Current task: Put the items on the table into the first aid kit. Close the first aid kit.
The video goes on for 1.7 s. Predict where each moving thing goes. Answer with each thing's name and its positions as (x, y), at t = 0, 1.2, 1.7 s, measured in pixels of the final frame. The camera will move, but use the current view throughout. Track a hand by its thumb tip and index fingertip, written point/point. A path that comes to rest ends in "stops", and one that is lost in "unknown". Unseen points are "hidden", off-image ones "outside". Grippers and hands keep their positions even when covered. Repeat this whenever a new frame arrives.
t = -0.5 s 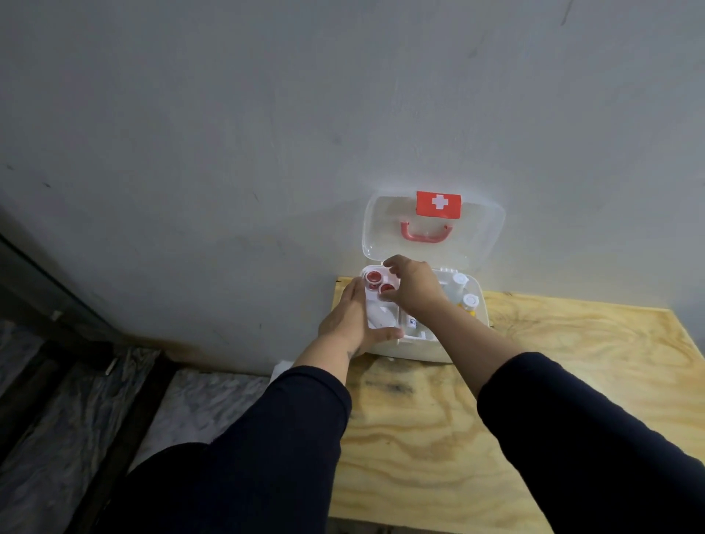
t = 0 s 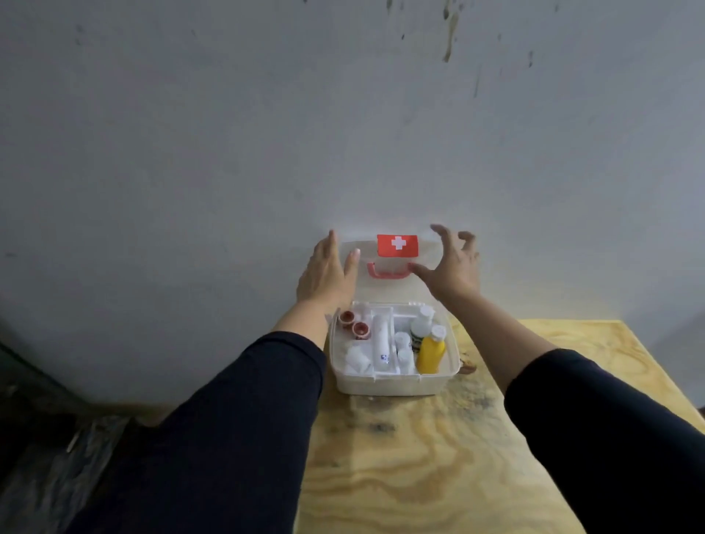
clear plastic first aid kit with red handle: (394, 314) (398, 356) (395, 335)
left hand: (354, 248)/(329, 227) (383, 378)/(365, 333) (382, 355)/(378, 305)
right hand: (411, 262)/(433, 229) (402, 407)/(423, 341) (405, 361)/(413, 312)

